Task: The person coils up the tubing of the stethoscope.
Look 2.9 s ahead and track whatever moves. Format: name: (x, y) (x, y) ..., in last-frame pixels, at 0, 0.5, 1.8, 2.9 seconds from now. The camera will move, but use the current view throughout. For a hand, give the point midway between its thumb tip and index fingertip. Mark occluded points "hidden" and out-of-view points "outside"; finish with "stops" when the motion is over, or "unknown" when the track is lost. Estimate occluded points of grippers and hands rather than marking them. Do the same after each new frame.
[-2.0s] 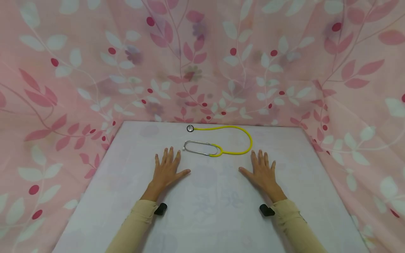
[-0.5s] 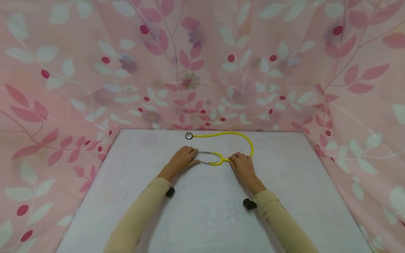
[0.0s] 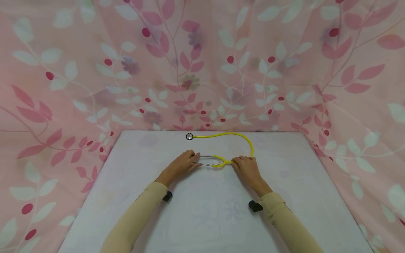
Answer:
left hand: (198, 161) (196, 166) (204, 171) (209, 168)
right hand: (231, 163) (233, 165) (231, 158) (210, 160)

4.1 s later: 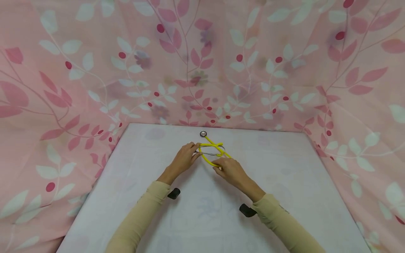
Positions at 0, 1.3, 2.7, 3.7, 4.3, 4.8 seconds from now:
yellow stethoscope: (216, 148) (221, 156) (220, 146) (218, 147) (219, 149) (216, 155)
left hand: (200, 150) (214, 157) (210, 149) (207, 150) (209, 151) (212, 157)
right hand: (211, 167) (215, 147) (215, 153) (212, 163) (212, 162) (215, 152)

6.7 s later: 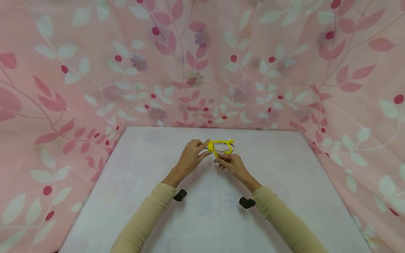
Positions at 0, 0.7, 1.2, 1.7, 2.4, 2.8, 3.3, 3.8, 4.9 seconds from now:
yellow stethoscope: (218, 146) (211, 144) (213, 146) (219, 155) (221, 155) (223, 157) (219, 143) (210, 141) (211, 148)
left hand: (209, 147) (202, 145) (205, 148) (211, 156) (212, 157) (213, 159) (210, 145) (202, 141) (203, 149)
right hand: (215, 158) (209, 162) (213, 157) (216, 149) (220, 145) (220, 148) (217, 149) (209, 164) (210, 162)

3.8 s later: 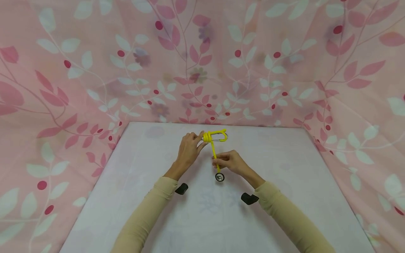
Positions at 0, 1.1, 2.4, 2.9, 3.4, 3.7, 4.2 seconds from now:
yellow stethoscope: (213, 138) (214, 145) (218, 148) (218, 148) (219, 150) (220, 148) (220, 147)
left hand: (205, 138) (205, 146) (210, 147) (208, 148) (210, 149) (205, 148) (202, 147)
right hand: (212, 161) (212, 160) (224, 154) (225, 149) (223, 154) (226, 151) (226, 149)

